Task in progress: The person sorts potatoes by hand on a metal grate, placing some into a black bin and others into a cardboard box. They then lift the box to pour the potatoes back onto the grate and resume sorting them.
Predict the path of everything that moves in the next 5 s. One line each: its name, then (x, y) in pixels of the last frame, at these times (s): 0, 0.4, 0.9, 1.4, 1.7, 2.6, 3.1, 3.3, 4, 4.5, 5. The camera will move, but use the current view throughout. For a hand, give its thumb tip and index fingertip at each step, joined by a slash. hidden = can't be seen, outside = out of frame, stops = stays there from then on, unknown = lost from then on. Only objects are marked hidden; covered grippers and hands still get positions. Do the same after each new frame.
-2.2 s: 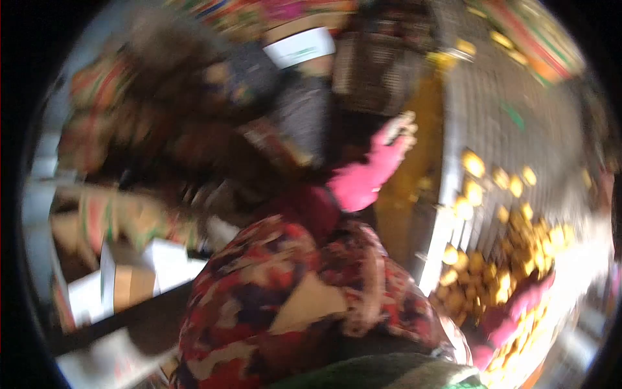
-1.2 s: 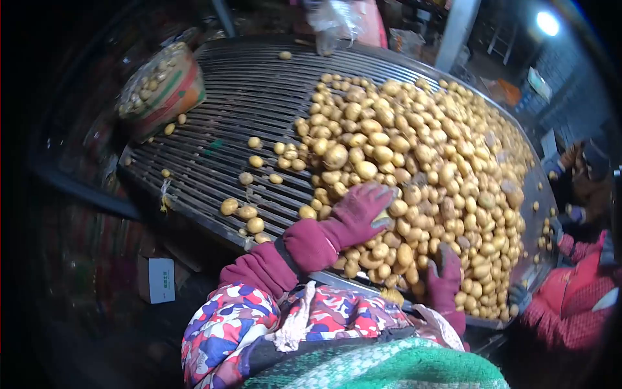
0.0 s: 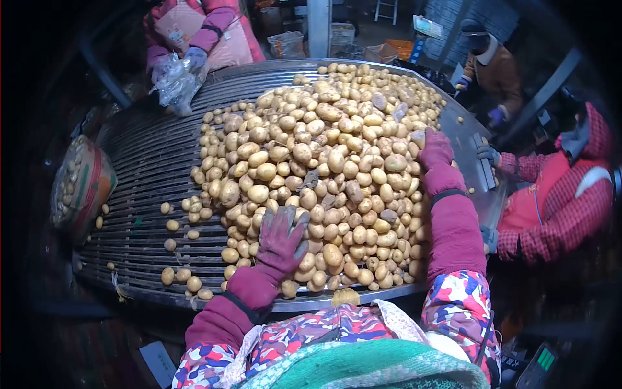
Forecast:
large oblong brownish potato: hidden (431, 233) (425, 288) (471, 374) hidden hidden hidden hidden hidden hidden hidden
left hand: (306, 245)/(305, 216) (306, 245)/(306, 214) (330, 251)/(336, 218) (406, 300)/(428, 281) (402, 295)/(421, 279) (406, 297)/(422, 282) (404, 292)/(423, 276) stops
right hand: (424, 152)/(428, 129) (431, 244)/(436, 216) (438, 287)/(422, 270) (478, 371)/(475, 368) (462, 384)/(460, 381) (432, 268)/(436, 258) (452, 242)/(457, 231) (435, 245)/(446, 230) (418, 239)/(418, 228) (506, 294)/(500, 287) (455, 240)/(462, 224)

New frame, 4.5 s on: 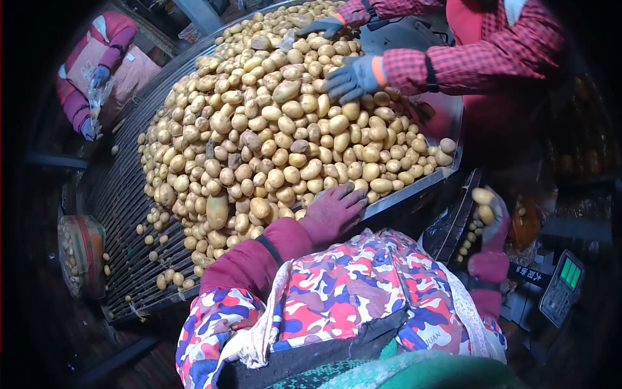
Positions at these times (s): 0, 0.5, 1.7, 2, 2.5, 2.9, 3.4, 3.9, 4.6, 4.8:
large oval yellow potato: hidden hidden (419, 134) (483, 194) (491, 236) (500, 221) (539, 210) hidden hidden hidden
small yellow potato: hidden hidden (427, 157) (480, 216) hidden hidden hidden hidden hidden hidden
left hand: (358, 220)/(365, 202) (356, 219)/(364, 200) (357, 216)/(363, 198) (355, 216)/(365, 200) (357, 215)/(365, 201) (345, 218)/(356, 203) (340, 217)/(352, 204) (358, 193)/(369, 171) (336, 211)/(338, 183) (335, 210)/(335, 186)
right hand: (493, 197)/(484, 189) (396, 144)/(397, 123) (431, 131)/(413, 126) (485, 199)/(484, 184) (498, 242)/(494, 228) (515, 236)/(503, 213) (524, 220)/(519, 214) (407, 180)/(398, 175) (396, 168)/(394, 163) (380, 104)/(379, 94)

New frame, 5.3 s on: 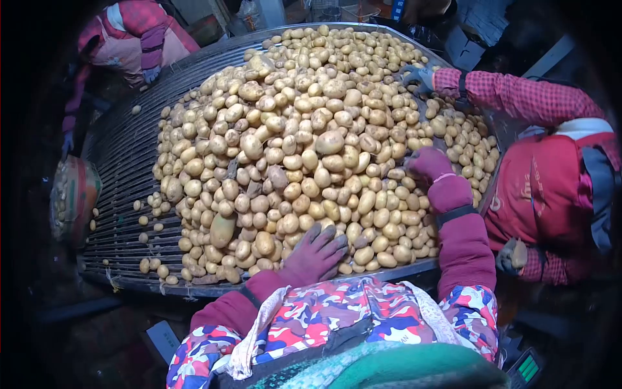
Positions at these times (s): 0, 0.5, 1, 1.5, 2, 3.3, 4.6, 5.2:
smooth oval pale potato: hidden hidden (446, 158) (473, 246) (445, 312) hidden hidden hidden
large pale yellow potato: hidden hidden hidden hidden hidden (368, 182) (338, 198) (330, 223)
left hand: (336, 270)/(344, 248) (331, 262)/(341, 249) (334, 267)/(344, 248) (334, 268)/(347, 248) (328, 267)/(346, 246) (367, 217)/(377, 201) (341, 204)/(349, 175) (328, 235)/(335, 196)
right hand: (413, 160)/(415, 153) (423, 131)/(426, 126) (464, 155)/(440, 146) (502, 252)/(479, 225) (462, 310)/(450, 302) (414, 247)/(417, 232) (412, 241)/(416, 227) (389, 195)/(376, 181)

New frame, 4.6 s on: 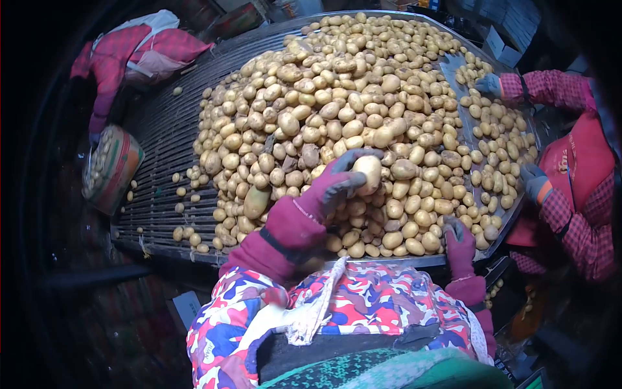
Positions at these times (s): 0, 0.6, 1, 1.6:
large pale yellow potato: (366, 174) (358, 199) (405, 211) (469, 273)
round yellow potato: hidden (413, 178) (432, 248) (461, 295)
left hand: (367, 178)/(380, 154) (354, 209)/(366, 174) (403, 233)/(406, 180) (404, 235)/(427, 214)
right hand: (443, 230)/(447, 217) (419, 177)/(409, 163) (439, 226)/(425, 209) (475, 282)/(470, 263)

